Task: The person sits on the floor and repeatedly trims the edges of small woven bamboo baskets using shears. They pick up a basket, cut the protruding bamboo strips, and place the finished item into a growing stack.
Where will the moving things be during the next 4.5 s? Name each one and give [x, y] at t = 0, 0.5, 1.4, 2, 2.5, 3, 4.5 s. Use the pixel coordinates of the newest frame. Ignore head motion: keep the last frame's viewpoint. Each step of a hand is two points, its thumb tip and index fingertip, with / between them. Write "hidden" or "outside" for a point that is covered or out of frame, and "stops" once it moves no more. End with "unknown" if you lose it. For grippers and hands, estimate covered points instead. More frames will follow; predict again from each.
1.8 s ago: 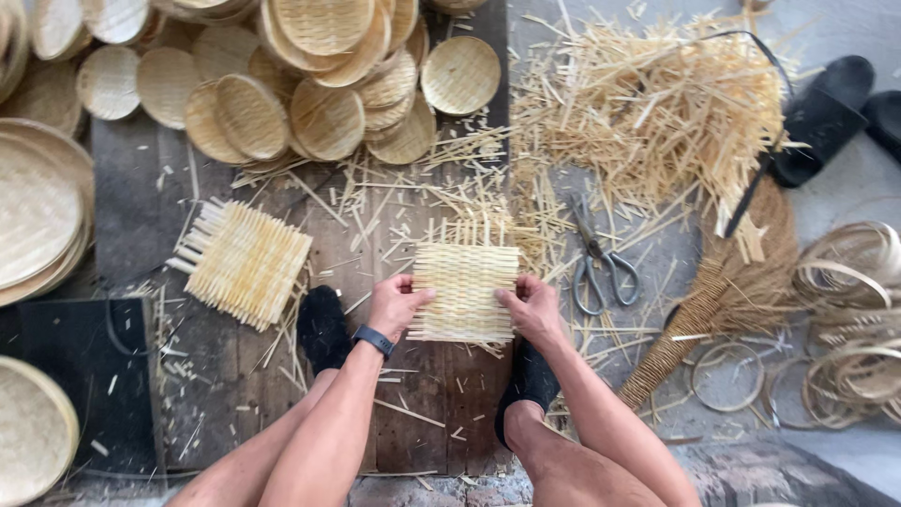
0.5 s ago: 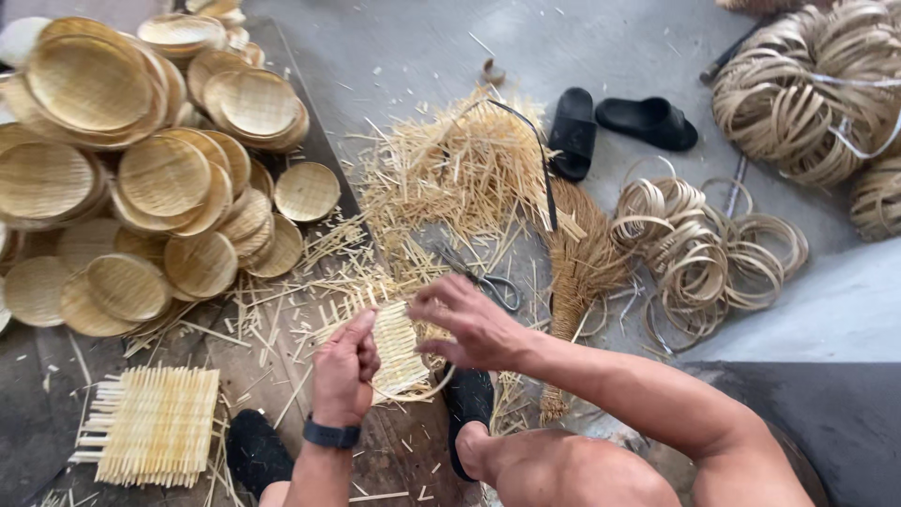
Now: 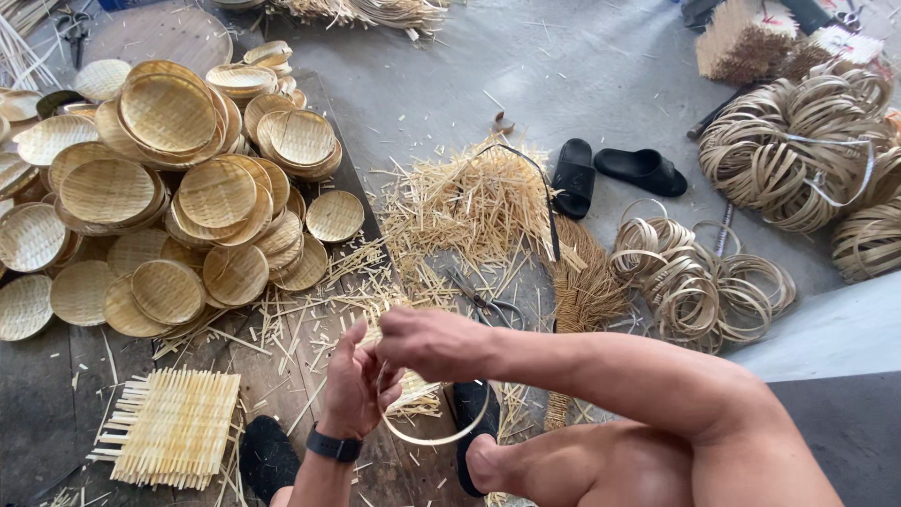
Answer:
woven bamboo mat for a small basket: [408, 383] [408, 383] [408, 383] [408, 383] [408, 383] [408, 383] [399, 355]
thin bamboo ring: [436, 411] [422, 405] [382, 363] [392, 363] [392, 366] [390, 365] [405, 370]
left hand: [356, 318]/[383, 355] [329, 324]/[362, 359] [343, 333]/[334, 358] [358, 370]/[354, 364] [362, 375]/[355, 375] [360, 378]/[352, 377] [387, 336]/[390, 341]
right hand: [388, 359]/[386, 359] [374, 362]/[374, 354] [383, 310]/[404, 323] [419, 340]/[419, 332] [420, 347]/[421, 341] [415, 342]/[417, 336] [403, 405]/[410, 421]

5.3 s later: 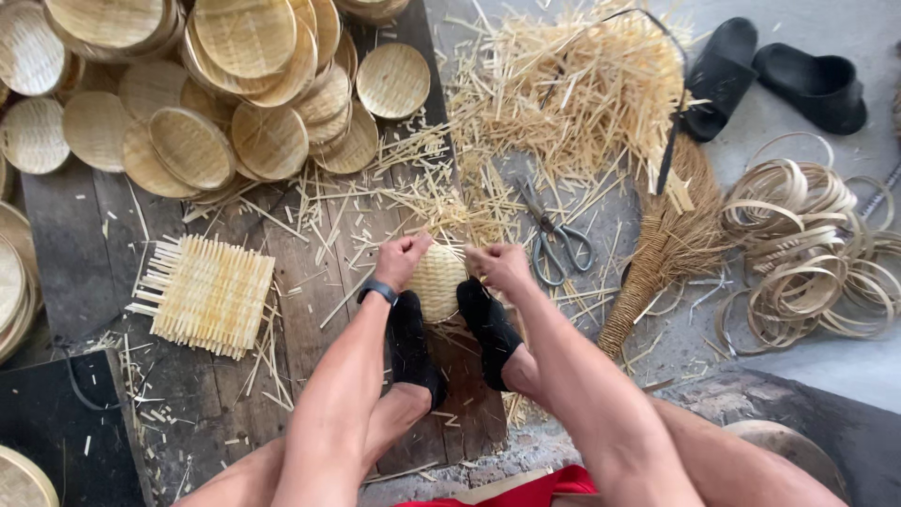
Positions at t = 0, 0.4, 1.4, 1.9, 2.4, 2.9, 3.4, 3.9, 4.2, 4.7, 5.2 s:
woven bamboo mat for a small basket: [438, 279] [401, 256] [434, 225] [434, 229] [439, 228] [443, 224] [446, 227] [443, 228] [436, 228] stops
round wooden mold with handle: [453, 272] [419, 256] [435, 261] [439, 266] [443, 267] [445, 263] [446, 263] [444, 265] [438, 264] stops
metal shears: [552, 235] [552, 235] [548, 238] [522, 266] [514, 257] [500, 252] [499, 244] stops
left hand: [431, 242]/[427, 241] [420, 293]/[420, 289] [458, 276]/[423, 240] [453, 284]/[431, 246] [462, 282]/[443, 247] [461, 276]/[429, 238] [459, 277]/[434, 236] [443, 282]/[444, 240] [436, 282]/[447, 247] [459, 280]/[450, 252] [449, 281]/[449, 255]
right hand: [465, 248]/[472, 261] [610, 208]/[623, 211] [515, 282]/[524, 281] [517, 288]/[540, 287] [526, 265]/[542, 254] [511, 269]/[534, 253] [515, 262]/[534, 242] [514, 261]/[532, 246] [514, 252]/[530, 239] [513, 256]/[527, 240] [512, 260]/[534, 239]

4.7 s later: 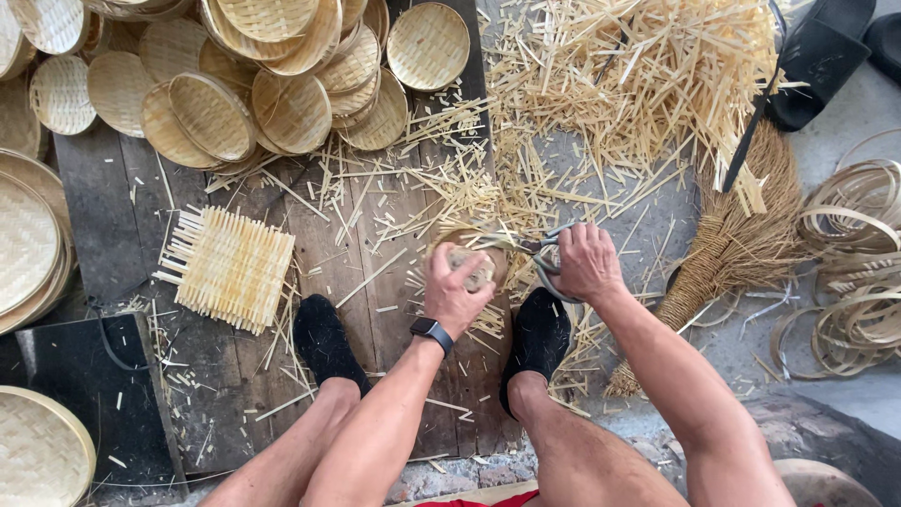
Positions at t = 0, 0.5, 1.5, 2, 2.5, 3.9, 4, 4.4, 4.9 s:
woven bamboo mat for a small basket: [469, 232] [463, 228] [468, 230] [469, 234] [465, 234] [477, 259] [471, 252] [465, 279] [455, 258]
round wooden mold with handle: [470, 265] [463, 262] [470, 263] [472, 264] [471, 268] [482, 291] [473, 285] [466, 281] [468, 277]
metal shears: [534, 249] [537, 247] [525, 243] [525, 245] [528, 246] [588, 218] stops
left hand: [489, 286]/[482, 255] [479, 286]/[481, 259] [472, 283]/[467, 237] [463, 285]/[483, 243] [476, 294]/[493, 261] [456, 269]/[453, 263] [441, 273]/[440, 268] [445, 300]/[458, 296] [445, 294]/[448, 284]
right hand: [553, 262]/[572, 245] [551, 265]/[580, 242] [548, 263]/[569, 246] [551, 261]/[569, 245] [562, 255]/[572, 246] [517, 256]/[517, 259] [559, 213]/[549, 224] [496, 289]/[500, 294] [506, 266]/[501, 267]

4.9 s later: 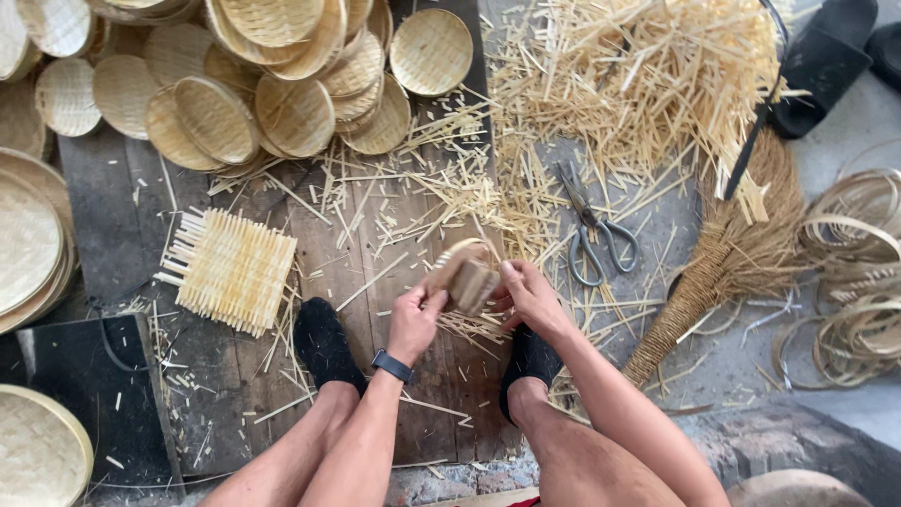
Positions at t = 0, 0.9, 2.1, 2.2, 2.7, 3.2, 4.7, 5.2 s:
woven bamboo mat for a small basket: [455, 261] [198, 127] [179, 66] stops
round wooden mold with handle: [467, 279] [508, 272] [464, 256] [462, 255] hidden hidden hidden hidden
woven bamboo mat for a small basket: [237, 270] [237, 270] [231, 250] [234, 254] [453, 261] [458, 269] [481, 255] [481, 255]
thin bamboo ring: hidden hidden hidden hidden hidden hidden [709, 325] [593, 248]
left hand: [444, 295]/[448, 285] [176, 193]/[229, 167] [252, 271]/[242, 262] [196, 272]/[205, 270] [460, 319]/[461, 309] [426, 282]/[421, 276] [489, 278]/[486, 256] [541, 268]/[557, 258]
right hand: [505, 268]/[500, 270] [514, 271]/[510, 261] [506, 255]/[501, 270] [507, 253]/[500, 266] [509, 249]/[504, 252] [494, 272]/[505, 266] [775, 340]/[760, 336] [567, 309]/[571, 300]

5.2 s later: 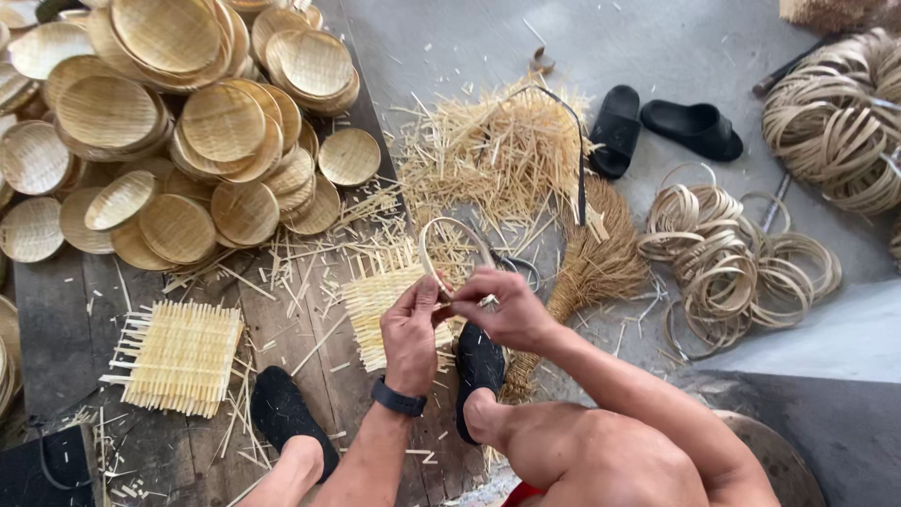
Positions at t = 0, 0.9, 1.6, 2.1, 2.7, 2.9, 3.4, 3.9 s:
thin bamboo ring: [456, 259] [450, 378] [401, 309] [388, 308] [387, 304] [395, 314] [395, 321] [393, 323]
left hand: [427, 283]/[439, 279] [367, 277]/[387, 328] [338, 280]/[354, 294] [341, 270]/[338, 292] [349, 305]/[345, 306] [361, 323]/[356, 320] [362, 331]/[356, 326] [361, 335]/[349, 330]
right hand: [454, 306]/[455, 299] [412, 314]/[407, 309] [407, 243]/[400, 267] [394, 248]/[431, 272] [415, 282]/[420, 279] [423, 298]/[427, 291] [423, 304]/[427, 298] [419, 305]/[427, 294]

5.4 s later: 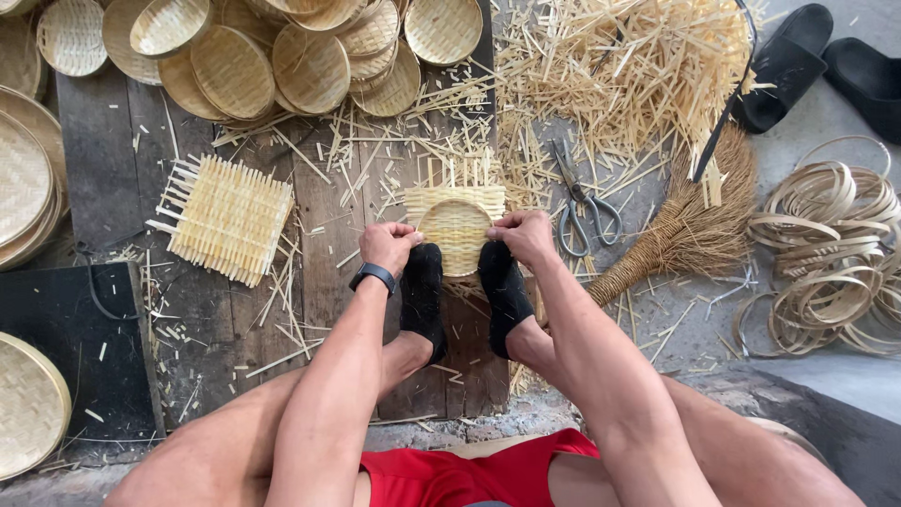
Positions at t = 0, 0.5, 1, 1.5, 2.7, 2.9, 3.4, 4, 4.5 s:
round wooden mold with handle: hidden hidden [545, 271] [545, 271] [545, 271] [545, 271] [458, 240] [451, 193] [461, 214]
metal shears: [581, 203] [581, 203] [581, 203] [581, 203] [581, 203] [581, 203] [573, 201] [584, 222] [525, 246]
woven bamboo mat for a small basket: [455, 225] [455, 225] [474, 227] [472, 222] [449, 219] [463, 216] [474, 205] [463, 151] [470, 172]
thin bamboo ring: [455, 238] [456, 242] [468, 239] [468, 238] [445, 226] [457, 218] hidden hidden hidden
left hand: [420, 236]/[411, 233] [420, 238]/[414, 235] [469, 199]/[468, 195] [469, 195]/[459, 199] [416, 198]/[413, 210] [439, 194]/[429, 184] [448, 284]/[455, 278] [457, 220]/[431, 176] [480, 228]/[430, 203]
right hand: [490, 231]/[497, 227] [492, 234]/[497, 233] [458, 269]/[454, 284] [493, 208]/[500, 220] [467, 167]/[466, 178] [609, 143]/[610, 149] [572, 239]/[588, 225] [573, 268]/[574, 249] [521, 263]/[551, 249]

